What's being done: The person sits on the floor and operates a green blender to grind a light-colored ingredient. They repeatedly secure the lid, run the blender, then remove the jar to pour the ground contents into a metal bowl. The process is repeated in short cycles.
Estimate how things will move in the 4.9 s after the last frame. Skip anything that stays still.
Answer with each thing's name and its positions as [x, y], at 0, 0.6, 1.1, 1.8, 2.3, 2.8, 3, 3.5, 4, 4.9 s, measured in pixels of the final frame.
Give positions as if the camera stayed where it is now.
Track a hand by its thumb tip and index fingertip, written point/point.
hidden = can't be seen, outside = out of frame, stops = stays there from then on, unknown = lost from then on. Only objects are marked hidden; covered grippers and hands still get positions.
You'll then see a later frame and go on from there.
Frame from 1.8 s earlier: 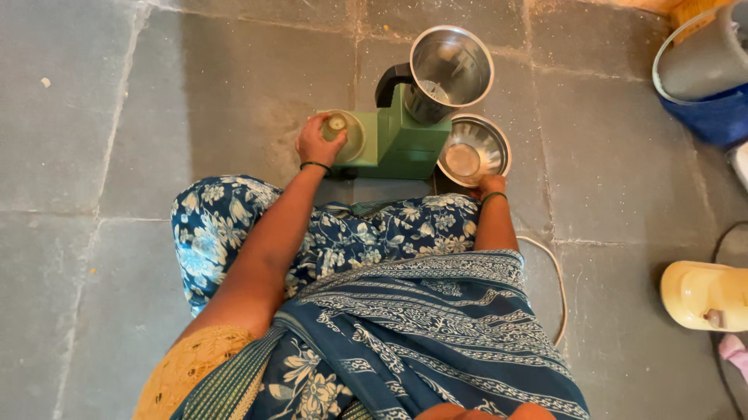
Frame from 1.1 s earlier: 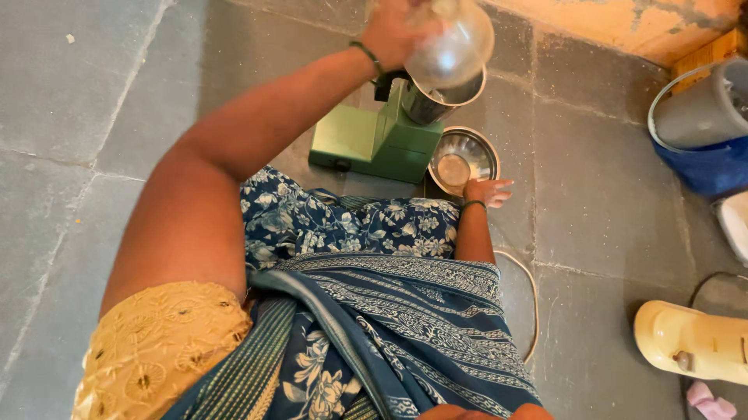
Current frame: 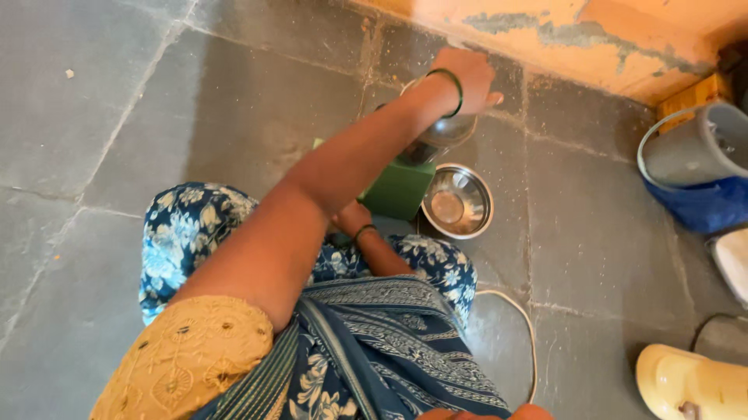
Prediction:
left hand: [500, 100]/[477, 84] [495, 103]/[486, 75] [500, 99]/[490, 78] [505, 99]/[486, 82] [507, 96]/[490, 80] [496, 78]/[491, 82] [493, 80]/[494, 80] [497, 80]/[498, 78] stops
right hand: [327, 205]/[337, 201] [318, 197]/[311, 210] [323, 202]/[318, 211] [322, 203]/[329, 215] [320, 204]/[316, 205] [321, 204]/[318, 216] [321, 205]/[318, 214] [321, 203]/[316, 209] [322, 202]/[323, 217] [323, 202]/[327, 210]

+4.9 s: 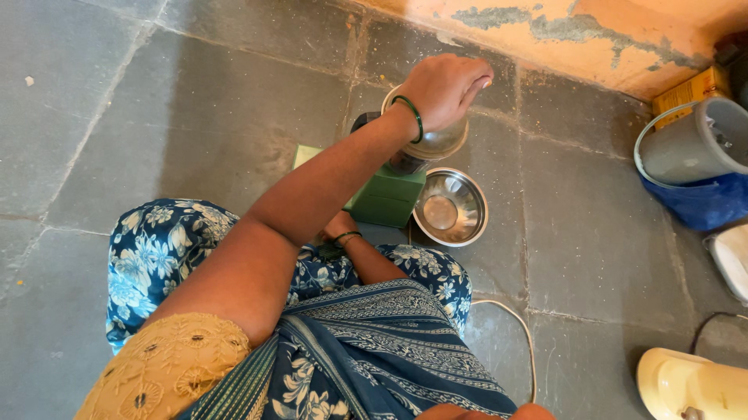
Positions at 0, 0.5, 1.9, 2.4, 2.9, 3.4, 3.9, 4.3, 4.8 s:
right hand: [311, 209]/[316, 217] [310, 210]/[314, 218] [308, 212]/[310, 217] [304, 211]/[301, 209] [309, 215]/[309, 209] [307, 218]/[306, 217] [307, 216]/[307, 215] [306, 219]/[306, 216] [304, 217]/[304, 210]

